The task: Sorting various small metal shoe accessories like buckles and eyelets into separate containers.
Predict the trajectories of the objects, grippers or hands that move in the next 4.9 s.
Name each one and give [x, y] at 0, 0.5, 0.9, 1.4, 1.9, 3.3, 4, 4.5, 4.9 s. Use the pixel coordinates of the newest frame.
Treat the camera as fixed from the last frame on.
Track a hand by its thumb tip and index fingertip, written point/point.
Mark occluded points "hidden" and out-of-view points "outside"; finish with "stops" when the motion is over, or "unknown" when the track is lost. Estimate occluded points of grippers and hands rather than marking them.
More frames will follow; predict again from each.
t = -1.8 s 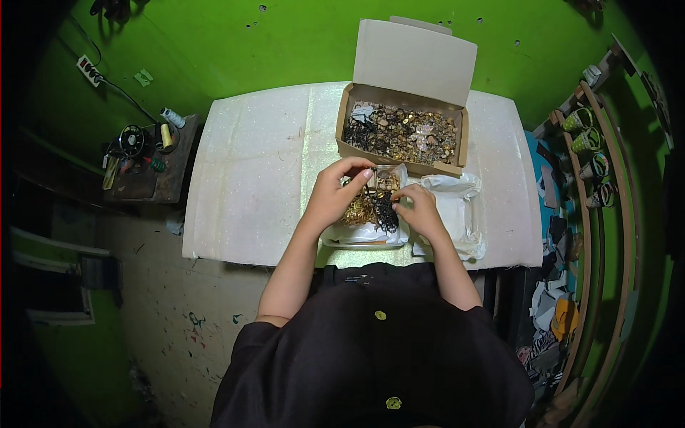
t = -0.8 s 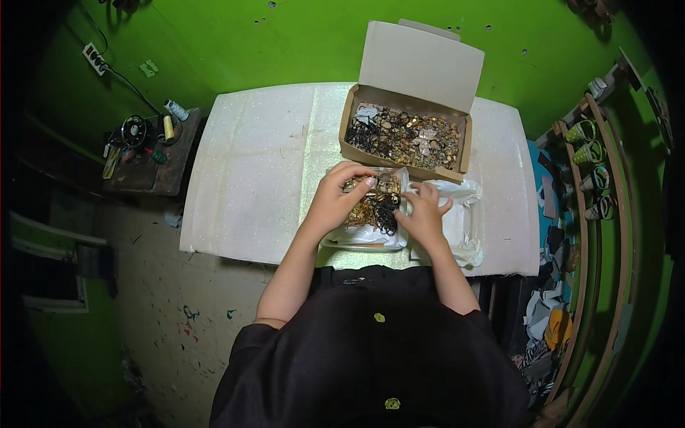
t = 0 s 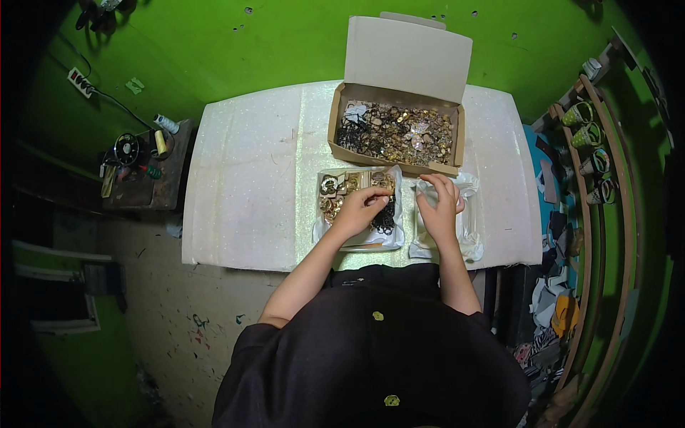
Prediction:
black link chain: hidden hidden hidden hidden hidden [378, 131] [379, 122] [371, 182] [373, 181]
left hand: [387, 202]/[389, 196] [388, 217]/[390, 201] [394, 216]/[397, 206] [392, 206]/[391, 201] [380, 197]/[383, 176] [358, 194]/[365, 164] [361, 169]/[343, 141] [362, 179]/[359, 171] [354, 176]/[352, 168]
right hand: [418, 198]/[422, 181] [414, 200]/[418, 185] [415, 203]/[418, 188] [415, 205]/[418, 190] [410, 201]/[412, 185] [384, 129]/[385, 125] [387, 111]/[384, 104] [377, 174]/[372, 166] [389, 186]/[389, 179]

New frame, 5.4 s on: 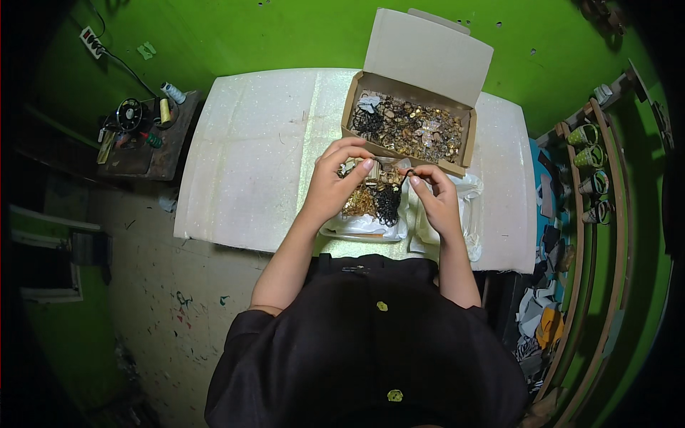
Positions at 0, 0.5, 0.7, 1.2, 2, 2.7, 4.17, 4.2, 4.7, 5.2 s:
black link chain: [400, 179] [391, 184] [390, 190] [390, 191] [394, 201] [394, 195] hidden hidden hidden hidden
black link chain: hidden hidden hidden hidden hidden hidden [376, 123] [377, 120] [396, 74] [402, 116]
left hand: [370, 165]/[369, 159] [371, 165]/[370, 158] [373, 165]/[372, 160] [381, 169]/[379, 163] [398, 189]/[396, 182] [401, 196]/[400, 187] [376, 177]/[374, 148] [377, 177]/[375, 148] [377, 149]/[368, 124] [392, 143]/[388, 122]
right hand: [412, 180]/[410, 176] [404, 191]/[404, 189] [400, 197]/[402, 193] [400, 205]/[401, 200] [395, 203]/[398, 198] [412, 202]/[416, 186] [383, 124]/[383, 121] [384, 119]/[385, 117] [403, 64]/[404, 59] [414, 100]/[411, 92]

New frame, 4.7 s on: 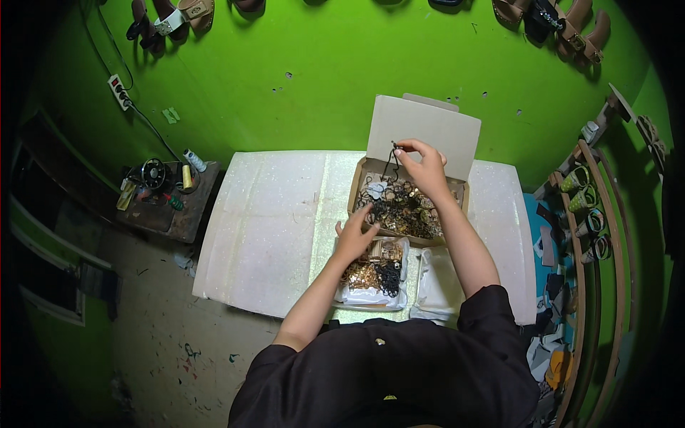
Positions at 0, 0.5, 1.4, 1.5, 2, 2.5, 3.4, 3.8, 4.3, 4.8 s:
black link chain: [392, 164] [396, 205] [399, 254] [398, 255] [393, 251] [381, 262] [372, 262] [369, 262] [371, 263] [396, 269]
left hand: [379, 229]/[371, 206] [389, 228]/[385, 208] [394, 267]/[395, 250] [394, 267]/[394, 252] [377, 256]/[376, 252] [375, 241]/[374, 238] [352, 243]/[353, 238] [355, 245]/[355, 240] [365, 249]/[364, 243] [394, 265]/[395, 256]
right hand: [397, 154]/[398, 149] [403, 192]/[402, 184] [405, 248]/[405, 239] [402, 251]/[401, 242] [405, 256]/[405, 244] [392, 282]/[393, 273] [396, 262]/[399, 258] [395, 269]/[395, 261] [407, 276]/[409, 266] [395, 272]/[397, 264]

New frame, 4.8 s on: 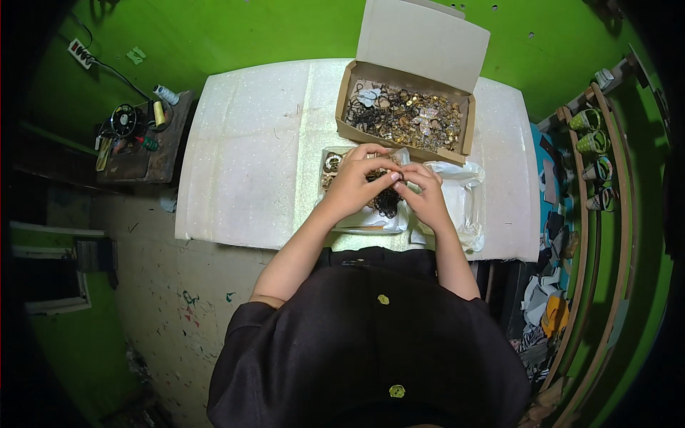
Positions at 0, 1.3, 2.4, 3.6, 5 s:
black link chain: hidden hidden hidden [394, 138] [391, 158]
left hand: [393, 179]/[394, 169] [367, 167]/[369, 152] [364, 166]/[364, 138] [389, 159]/[369, 117] [352, 155]/[355, 152]
right hand: [393, 189]/[395, 180] [396, 204]/[391, 196] [380, 130]/[380, 117] [397, 132]/[397, 126] [423, 172]/[421, 165]

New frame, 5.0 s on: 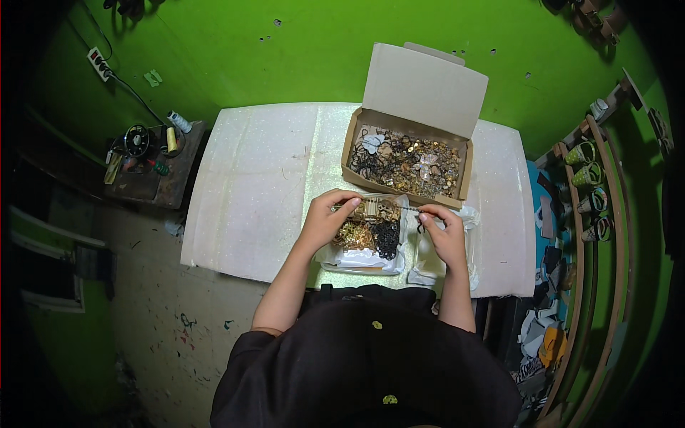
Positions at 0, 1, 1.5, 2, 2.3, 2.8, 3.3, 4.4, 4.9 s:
black link chain: [392, 205] [386, 218] [389, 219] [396, 227] [390, 234] hidden hidden hidden hidden
black link chain: hidden hidden hidden hidden hidden hidden [387, 170] [401, 133] [405, 182]
left hand: [356, 201]/[358, 199] [369, 209]/[371, 205] [375, 212]/[377, 206] [390, 228]/[393, 219] [382, 224]/[385, 210] [380, 214]/[387, 196] [372, 215]/[381, 204] [378, 206]/[372, 174] [391, 206]/[396, 200]
right hand: [421, 218]/[420, 211] [400, 227]/[401, 222] [403, 228]/[403, 222] [404, 231]/[405, 224] [403, 235]/[401, 231] [405, 230]/[405, 225] [392, 173]/[388, 169] [406, 118]/[407, 113] [414, 173]/[414, 165]

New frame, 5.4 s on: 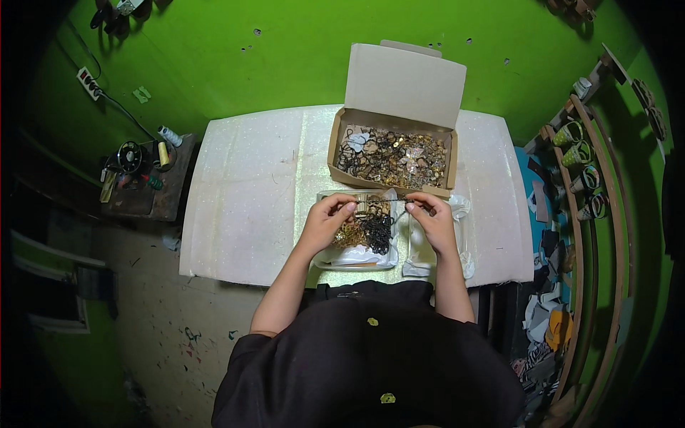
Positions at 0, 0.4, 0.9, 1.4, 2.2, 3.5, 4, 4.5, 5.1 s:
black link chain: [382, 201] [379, 209] [365, 209] [359, 211] [369, 218] [384, 228] hidden hidden hidden
left hand: [354, 206]/[356, 204] [351, 203]/[354, 199] [334, 199]/[337, 196] unknown
right hand: [408, 207]/[407, 200] [403, 219]/[403, 213] [397, 224]/[396, 220] [397, 228]/[395, 222] [389, 230]/[392, 206] [387, 235]/[390, 229] [397, 213]/[398, 203] [386, 167]/[383, 156] [391, 155]/[391, 152]

